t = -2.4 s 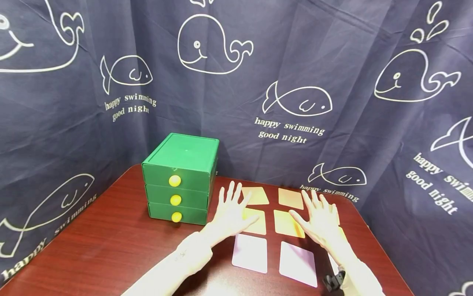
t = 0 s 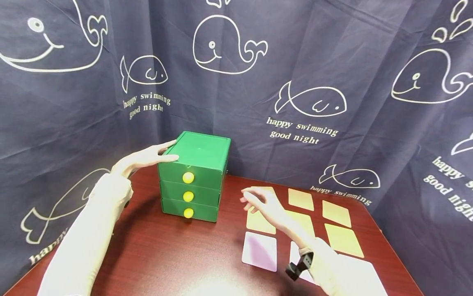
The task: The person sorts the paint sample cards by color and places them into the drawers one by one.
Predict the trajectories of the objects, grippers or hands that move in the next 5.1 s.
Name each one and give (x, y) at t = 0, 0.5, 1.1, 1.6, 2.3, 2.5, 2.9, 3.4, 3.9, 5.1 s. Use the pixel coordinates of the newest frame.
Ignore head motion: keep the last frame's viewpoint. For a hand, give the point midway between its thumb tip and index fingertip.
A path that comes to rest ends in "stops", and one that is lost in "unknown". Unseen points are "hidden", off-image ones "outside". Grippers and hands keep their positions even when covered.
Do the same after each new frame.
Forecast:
green drawer with yellow knob: (190, 175) (190, 175) (190, 175) (189, 174) (188, 178) (186, 179) (183, 185) (180, 193) (178, 198) (178, 199)
right hand: (247, 195) (206, 193) (185, 182) (185, 179) (182, 188) (179, 192) (174, 205) (168, 218) (164, 228) (225, 252)

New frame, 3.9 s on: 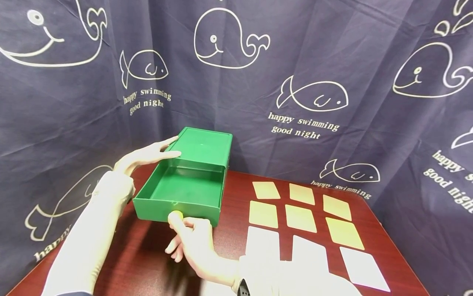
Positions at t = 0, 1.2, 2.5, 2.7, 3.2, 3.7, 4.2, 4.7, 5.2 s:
light purple paint card: (263, 244) (263, 244) (263, 244) (260, 243) (258, 242) (255, 216) (249, 192) (226, 178) (191, 182)
right hand: (170, 225) (229, 247) (262, 246) (262, 246) (261, 244) (260, 217) (255, 192) (233, 176) (200, 179)

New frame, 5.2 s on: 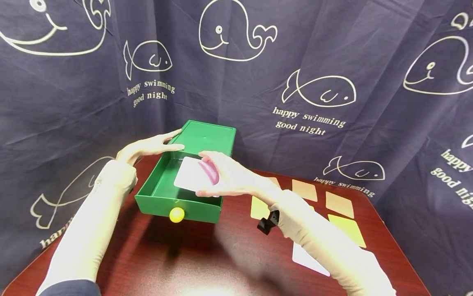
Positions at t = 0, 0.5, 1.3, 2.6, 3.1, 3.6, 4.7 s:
light purple paint card: (194, 176) (187, 183) (191, 192) stops
light purple paint card: (307, 257) (307, 257) (307, 257) (307, 257) (312, 252) (308, 247) (275, 203)
right hand: (203, 173) (194, 181) (222, 183) (313, 253) (311, 251) (310, 247) (280, 204)

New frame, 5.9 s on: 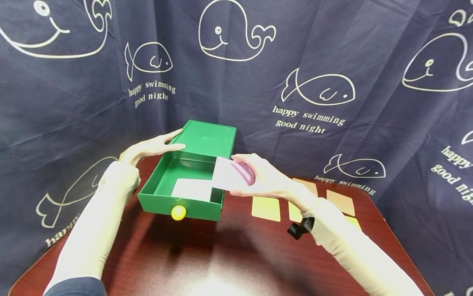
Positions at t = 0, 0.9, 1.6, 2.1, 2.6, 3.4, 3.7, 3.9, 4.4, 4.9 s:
light purple paint card: (231, 176) (193, 178) (192, 188) stops
light purple paint card: (366, 260) (366, 260) (366, 260) (366, 260) (366, 260) (366, 260) (359, 258) (359, 259) (359, 253) (339, 226)
right hand: (237, 176) (199, 179) (218, 173) (293, 195) (353, 227) (363, 254) (363, 253) (364, 253) (365, 244) (345, 220)

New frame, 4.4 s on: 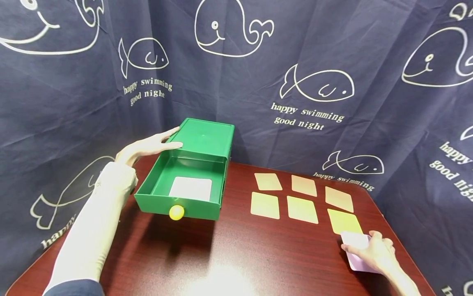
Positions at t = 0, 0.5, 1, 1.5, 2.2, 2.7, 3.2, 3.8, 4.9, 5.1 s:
light purple paint card: (360, 252) (340, 226) (314, 207) (291, 195) (267, 184) (247, 175) (218, 171) (191, 177) (193, 185) (193, 185)
right hand: (364, 241) (345, 218) (318, 198) (292, 189) (271, 178) (250, 169) (220, 164) (192, 171) (175, 237) (167, 245)

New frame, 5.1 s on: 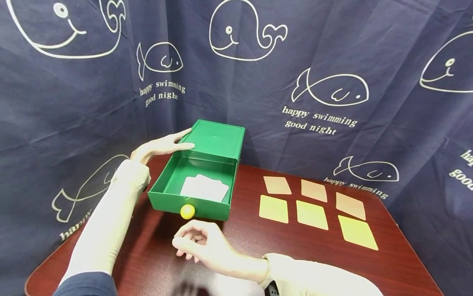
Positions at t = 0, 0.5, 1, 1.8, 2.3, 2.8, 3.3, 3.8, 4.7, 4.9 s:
green drawer with yellow knob: (195, 187) (194, 187) (195, 184) (197, 179) (198, 176) (201, 172) (203, 169) (205, 166) stops
right hand: (179, 243) (185, 220) (187, 214) (190, 204) (192, 196) (196, 186) (198, 179) (201, 174) (196, 185) (194, 195)

